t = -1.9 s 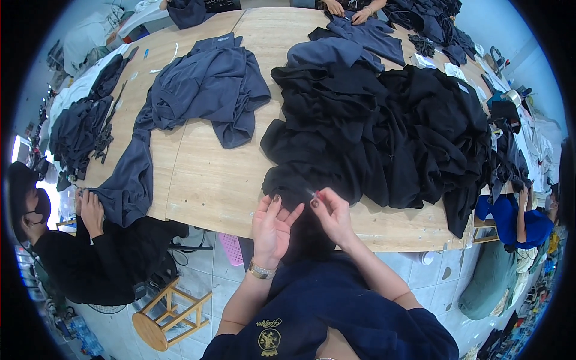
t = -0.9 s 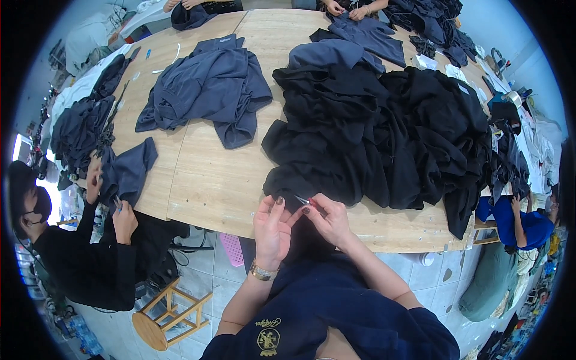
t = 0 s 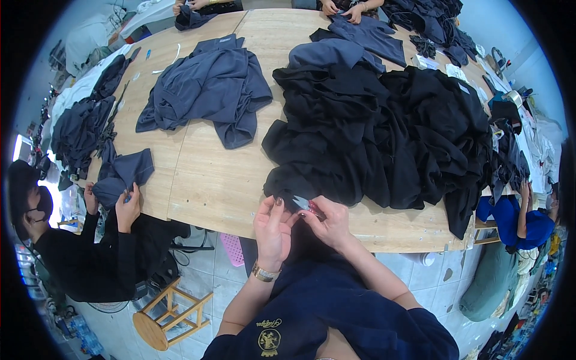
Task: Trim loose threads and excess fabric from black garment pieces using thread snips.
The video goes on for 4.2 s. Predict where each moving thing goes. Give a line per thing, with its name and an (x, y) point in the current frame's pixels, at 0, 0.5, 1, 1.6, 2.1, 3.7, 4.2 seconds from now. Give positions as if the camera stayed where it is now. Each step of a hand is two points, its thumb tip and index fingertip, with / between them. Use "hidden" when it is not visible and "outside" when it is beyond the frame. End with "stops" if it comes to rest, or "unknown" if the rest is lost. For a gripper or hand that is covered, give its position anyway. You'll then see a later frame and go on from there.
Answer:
red-handled thread snips: (308, 205) (307, 204) (318, 188) (306, 200) (302, 207) (327, 170) (359, 171)
left hand: (277, 202)/(279, 197) (278, 203)/(279, 199) (269, 200)/(275, 196) (266, 199)/(273, 194) (269, 200)/(274, 196) (227, 202)/(225, 193) (253, 186)/(244, 178)
right hand: (301, 210)/(313, 209) (297, 211)/(315, 210) (314, 192)/(318, 203) (299, 207)/(312, 207) (293, 214)/(312, 212) (315, 188)/(322, 179) (341, 180)/(352, 178)

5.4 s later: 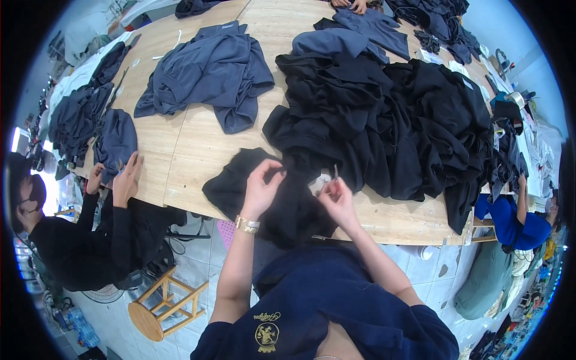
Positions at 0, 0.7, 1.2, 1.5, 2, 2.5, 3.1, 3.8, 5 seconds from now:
red-handled thread snips: (337, 177) (315, 162) (342, 192) (339, 195) (320, 186) (323, 183) (330, 185) (312, 197) (309, 196)
black garment piece: (275, 198) (279, 180) (283, 181) (280, 180) (277, 178) stops
left hand: (282, 178)/(279, 168) (290, 193)/(294, 188) (249, 183)/(260, 183) (266, 187)/(274, 179) (283, 197)/(274, 178) (291, 199)/(278, 180) (285, 197)/(273, 177) (287, 198)/(275, 179) (292, 201)/(276, 181)
right hand: (317, 195)/(329, 196) (306, 172)/(318, 166) (331, 189)/(338, 187) (322, 204)/(332, 195) (305, 203)/(317, 195) (307, 193)/(314, 184) (319, 197)/(331, 191) (305, 206)/(322, 204) (302, 205)/(322, 201)

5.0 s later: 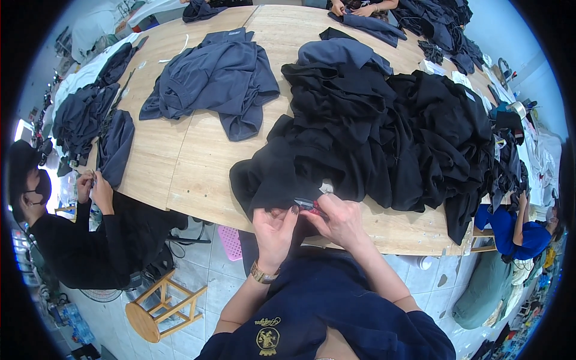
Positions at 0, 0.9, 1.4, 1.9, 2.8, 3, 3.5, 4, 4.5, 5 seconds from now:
red-handled thread snips: (311, 205) (315, 201) (315, 213) (319, 206) (310, 209) (315, 207) (314, 212) (331, 200) (323, 190) (333, 183)
black garment piece: (279, 185) (280, 186) (280, 186) (280, 185) (279, 185) (280, 185) (280, 185) (283, 188) (287, 192) (290, 192)
left hand: (295, 210)/(280, 190) (296, 212)/(282, 192) (285, 211)/(283, 193) (282, 204)/(281, 191) (293, 209)/(289, 193) (293, 209)/(291, 196) (282, 204)/(285, 194) (269, 198)/(283, 197) (292, 207)/(279, 180) (299, 199)/(294, 189)
right hand: (304, 214)/(324, 211) (304, 209)/(322, 207) (303, 208)/(302, 200) (311, 210)/(322, 208) (303, 207)/(305, 194) (307, 203)/(307, 195) (305, 206)/(310, 194) (315, 197)/(317, 193) (313, 196)/(312, 198) (319, 187)/(326, 199)

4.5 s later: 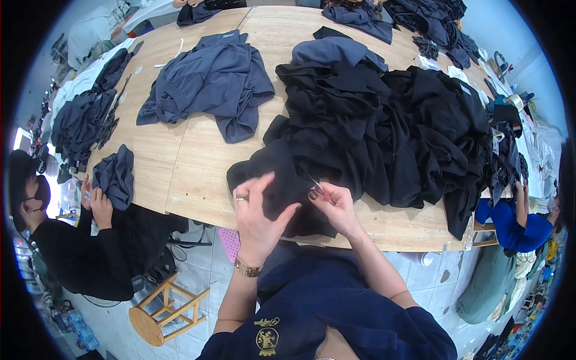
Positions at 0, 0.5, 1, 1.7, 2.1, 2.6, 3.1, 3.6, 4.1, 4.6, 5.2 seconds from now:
red-handled thread snips: (320, 189) (329, 182) (321, 185) (324, 207) (315, 201) (326, 184) (325, 192) (311, 197) stops
left hand: (288, 207)/(275, 180) (296, 199)/(290, 189) (274, 186)/(284, 188) (268, 178)/(278, 182) (273, 179)/(282, 183) (276, 181)/(284, 184) (292, 193)/(282, 177) (293, 196)/(275, 172) (295, 197)/(273, 171) (288, 193)/(269, 167) (285, 192)/(267, 166)
right hand: (309, 195)/(309, 197) (315, 186)/(322, 198) (306, 191)/(308, 197) (309, 217)/(316, 205) (306, 211)/(319, 199) (314, 196)/(324, 190) (307, 200)/(314, 186) (301, 207)/(314, 198) (303, 203)/(315, 198) stops

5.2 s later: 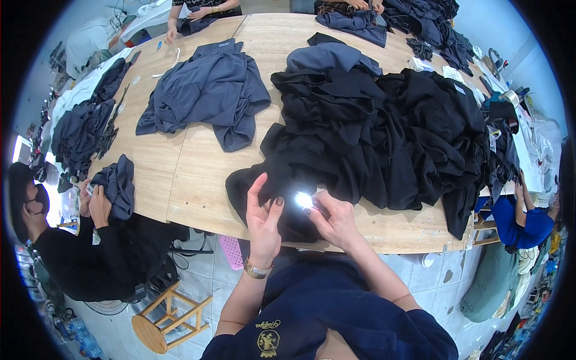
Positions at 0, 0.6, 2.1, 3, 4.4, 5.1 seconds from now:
red-handled thread snips: (310, 203) (310, 203) hidden (316, 193) (328, 167) (325, 176)
left hand: (283, 199)/(265, 174) (283, 197)/(270, 174) (275, 193)/(273, 176) (277, 193)/(272, 173) (309, 249)/(317, 232) (363, 292)/(375, 283)

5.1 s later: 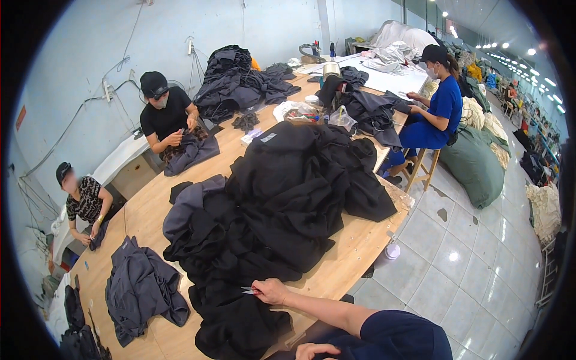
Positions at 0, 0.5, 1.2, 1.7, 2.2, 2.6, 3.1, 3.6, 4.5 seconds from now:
red-handled thread snips: (253, 291) (249, 293) (249, 291) (250, 291) (245, 281) (252, 293) (259, 273) (285, 292) hidden
black garment piece: (236, 326) (236, 326) (236, 326) (236, 326) (236, 326) (254, 326) stops
left hand: outside/(301, 349) (304, 359)/(329, 345) outside outside outside (248, 328)/(250, 325) (223, 336)/(218, 334) (226, 353)/(216, 356) (284, 336)/(288, 333)
right hand: (254, 293)/(255, 287) (251, 295)/(252, 289) (251, 294)/(252, 288) (252, 293)/(253, 288) (242, 291)/(252, 293) (245, 303)/(250, 312) (249, 283)/(251, 293) (281, 300)/(284, 299) (293, 304)/(296, 301)

